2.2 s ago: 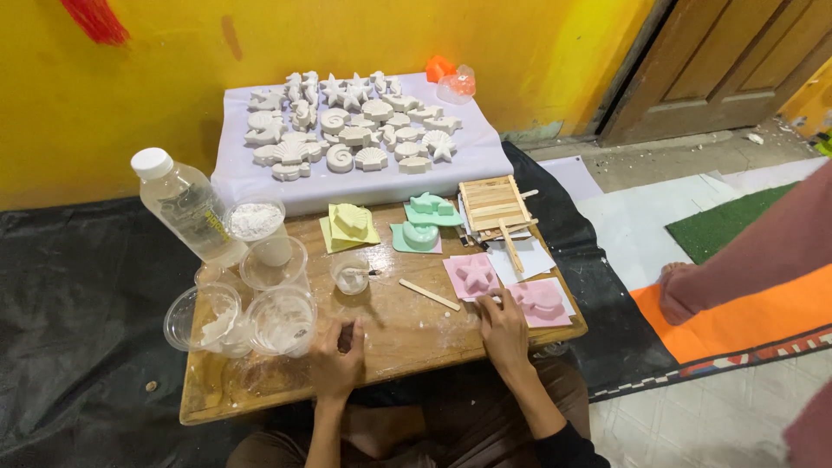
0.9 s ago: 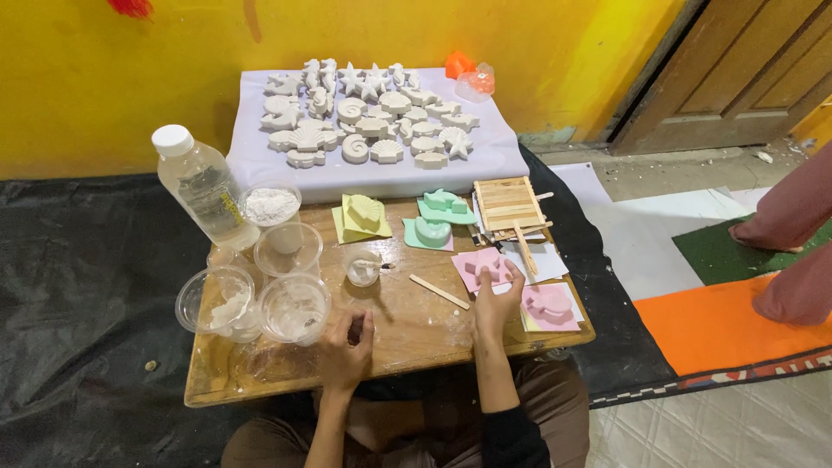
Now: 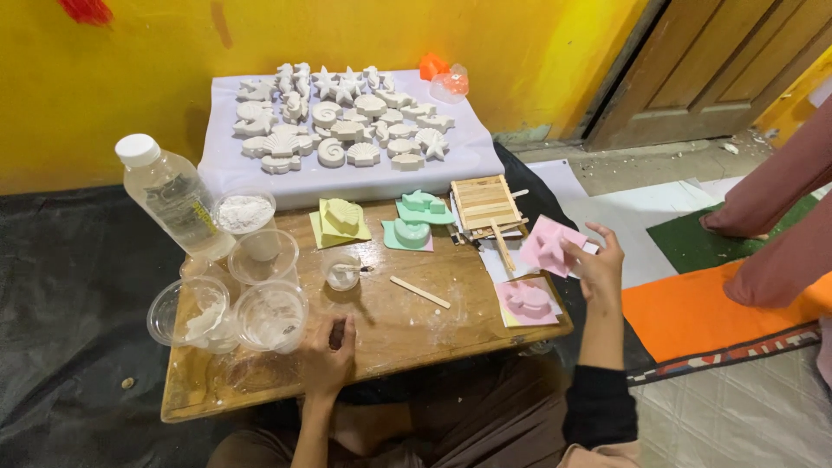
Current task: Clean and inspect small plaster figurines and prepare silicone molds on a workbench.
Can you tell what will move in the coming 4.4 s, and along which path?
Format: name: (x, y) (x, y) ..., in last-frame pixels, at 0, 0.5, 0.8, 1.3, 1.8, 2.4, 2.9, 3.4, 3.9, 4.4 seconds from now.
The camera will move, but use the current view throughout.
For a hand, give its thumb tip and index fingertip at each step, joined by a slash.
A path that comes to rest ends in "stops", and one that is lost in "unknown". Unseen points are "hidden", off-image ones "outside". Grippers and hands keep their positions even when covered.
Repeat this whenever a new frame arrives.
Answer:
pink starfish silicone mold: (551, 247) (532, 261) (518, 260) stops
wooden popsicle stick: (420, 292) (420, 292) (420, 292) (420, 292) (420, 292) (419, 293) (461, 259) (454, 249) stops
right hand: (559, 243)/(583, 224) (541, 251)/(553, 229) (525, 250)/(539, 228) (518, 249)/(540, 224) (563, 278)/(565, 270) (435, 312)/(443, 309) (472, 276)/(473, 278) (562, 287)/(559, 285) (535, 319)/(541, 292) (531, 317)/(524, 294)

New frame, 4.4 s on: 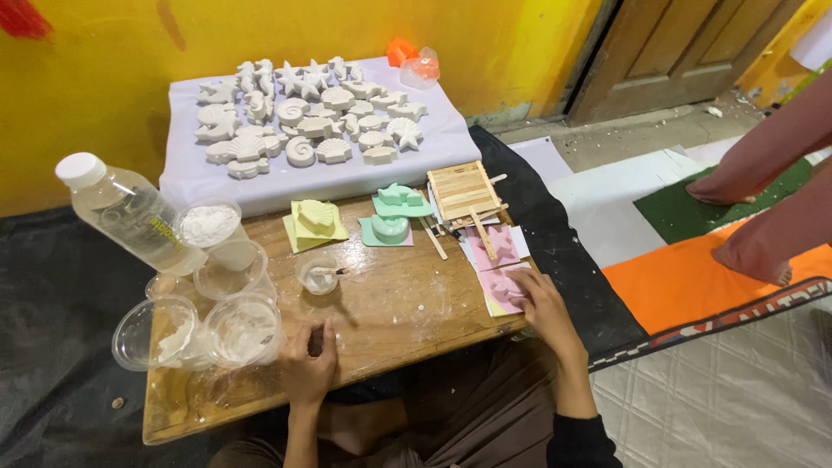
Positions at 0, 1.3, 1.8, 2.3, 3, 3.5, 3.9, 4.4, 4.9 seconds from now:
pink fish silicone mold: (506, 289) (504, 279) (475, 286) (432, 280) (401, 302) stops
white plaster fish figurine: hidden hidden hidden (430, 284) (399, 305) stops
white paper card: hidden (493, 289) (457, 292) (378, 306) (366, 291) stops
left hand: (330, 324)/(328, 328) (499, 260)/(488, 272) (455, 297)/(456, 279) (374, 316)/(370, 299) (380, 292)/(380, 306) (381, 294)/(383, 309) (383, 278)/(383, 297) stops
right hand: (513, 297)/(505, 274) (514, 286)/(505, 263) (502, 300)/(481, 270) (445, 292)/(428, 272) (421, 279)/(412, 285) (424, 278)/(414, 279) (416, 279)/(407, 280) (419, 278)/(407, 280) (412, 278)/(404, 283)

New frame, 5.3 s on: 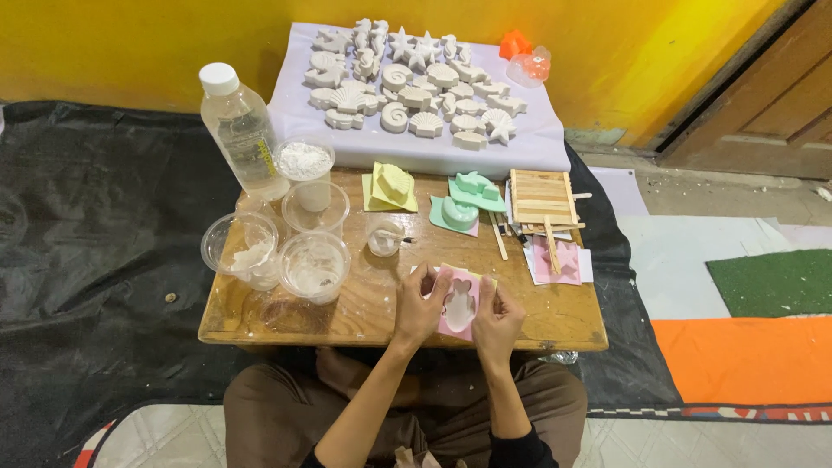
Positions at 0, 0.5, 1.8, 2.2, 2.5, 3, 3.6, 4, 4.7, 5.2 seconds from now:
pink fish silicone mold: (459, 302) (456, 294) (464, 275) (464, 273) (467, 273) (467, 272) (470, 274) (464, 273) (470, 278) (465, 286)
white plaster fish figurine: (458, 306) (456, 299) (460, 278) (462, 279) stops
left hand: (453, 270)/(445, 287) (446, 267)/(434, 277) (434, 281)/(437, 295) (437, 281)/(443, 291) (439, 282)/(442, 291) (438, 278)/(439, 289) stops
right hand: (484, 281)/(470, 287) (475, 282)/(473, 277) (487, 281)/(484, 299) (486, 283)/(484, 302) (488, 286)/(486, 309) (490, 285)/(485, 310) (481, 291)/(481, 306) (474, 293)/(498, 290) (503, 266)/(501, 279) (490, 266)/(488, 278)

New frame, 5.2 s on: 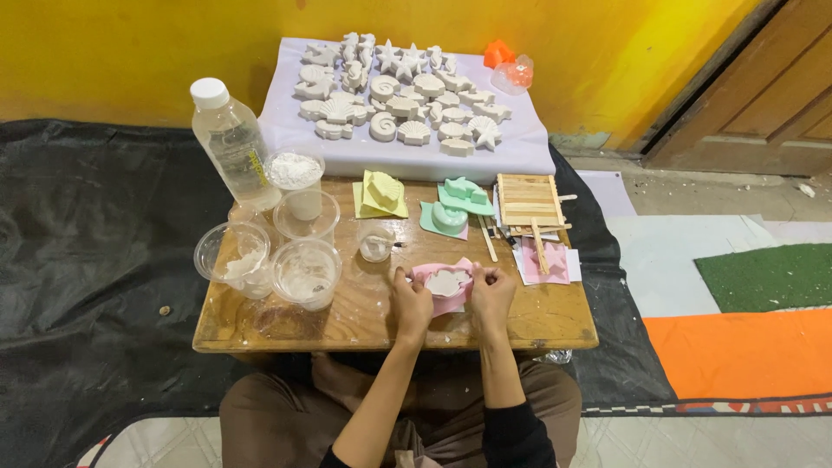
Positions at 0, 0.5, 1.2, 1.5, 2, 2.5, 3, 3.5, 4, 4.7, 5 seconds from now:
pink fish silicone mold: (445, 285) (444, 287) (439, 290) (441, 289) (433, 289) (438, 288) (431, 289) (426, 283) (431, 286) (440, 291) (440, 291)
white plaster fish figurine: (446, 282) (446, 285) (444, 285) (444, 280) (442, 281) (447, 280) (452, 278) (461, 260) (436, 266) (437, 280) (446, 267)
left hand: (417, 274)/(414, 277) (416, 278)/(414, 273) (419, 279)/(419, 278) (420, 272)/(420, 277) (420, 272)/(419, 274) (425, 271)/(420, 276) (423, 269)/(417, 273) (415, 276)/(416, 265) (430, 261)/(433, 262) (442, 273)/(437, 262) (437, 265)/(435, 261)
right hand: (468, 265)/(467, 276) (473, 265)/(471, 279) (473, 264)/(472, 275) (465, 267)/(464, 278) (468, 273)/(463, 273) (457, 279)/(471, 271) (463, 275)/(471, 264) (462, 264)/(474, 252) (444, 286)/(434, 288) (442, 271)/(444, 263) (454, 260)/(456, 254)

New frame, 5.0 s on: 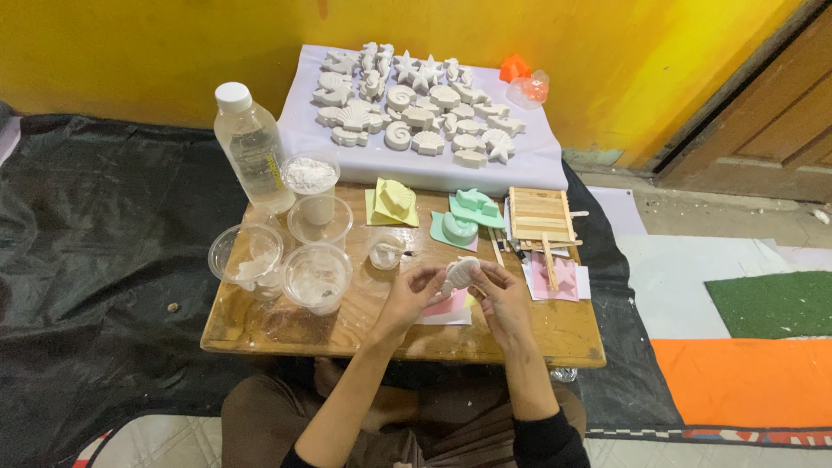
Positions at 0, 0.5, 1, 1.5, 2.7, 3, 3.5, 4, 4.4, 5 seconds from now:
pink fish silicone mold: (445, 303) (445, 303) (445, 303) (445, 303) (445, 303) (445, 303) (445, 303) (445, 303) (445, 303) (458, 274)
wooden popsicle stick: (495, 248) (495, 248) (495, 248) (495, 248) (495, 248) (495, 248) (518, 253) (507, 258) (451, 271) (471, 274)
white plaster fish figurine: (462, 273) (463, 268) (457, 265) (466, 267) (447, 282) (438, 291) (431, 288) (426, 284) (417, 291) (417, 293)
left hand: (453, 270)/(450, 266) (452, 272)/(447, 268) (446, 272)/(441, 265) (460, 278)/(457, 272) (432, 284)/(433, 270) (417, 287)/(425, 278) (410, 283)/(421, 273) (406, 281)/(417, 270) (396, 287)/(410, 280) (394, 288)/(407, 284)
right hand: (469, 266)/(471, 261) (483, 271)/(484, 264) (469, 291)/(471, 290) (478, 274)/(476, 262) (474, 295)/(482, 271) (505, 257)/(518, 259) (521, 269)/(524, 272) (509, 280)/(517, 282) (471, 300)/(455, 296) (472, 286)/(464, 281)

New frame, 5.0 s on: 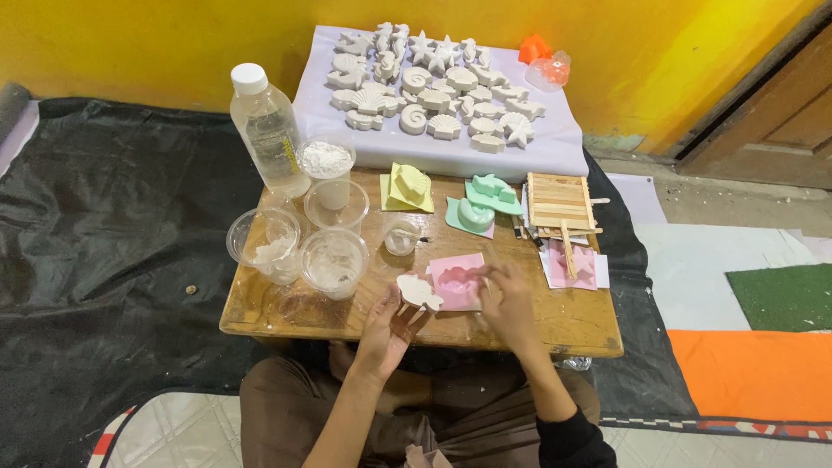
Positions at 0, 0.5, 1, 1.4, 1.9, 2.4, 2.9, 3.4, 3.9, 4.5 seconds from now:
pink fish silicone mold: (458, 281) (472, 273) (489, 271) (508, 258) stops
wooden popsicle stick: (476, 272) (519, 241) (546, 250) (566, 257) (489, 301) (515, 295) (473, 394) (456, 388) (485, 273) (456, 271)
white plaster fish figurine: (419, 291) (418, 292) (423, 293) (427, 293) (428, 291) (427, 291) (438, 282) (439, 275) (443, 270) (444, 278)
left hand: (395, 287)/(408, 282) (395, 286)/(409, 284) (399, 288)/(412, 284) (404, 287)/(417, 285) (406, 287)/(418, 282) (405, 285)/(417, 280) (417, 278)/(432, 274) (422, 270)/(430, 254) (425, 267)/(435, 245) (427, 272)/(438, 257)
right hand: (477, 284)/(469, 279) (486, 267)/(489, 268) (500, 287)/(509, 306) (531, 269)/(530, 266) (467, 343)/(476, 333) (507, 298)/(503, 289) (496, 407)/(475, 408) (463, 390)/(454, 387) (486, 272)/(489, 269) (464, 279)/(467, 271)

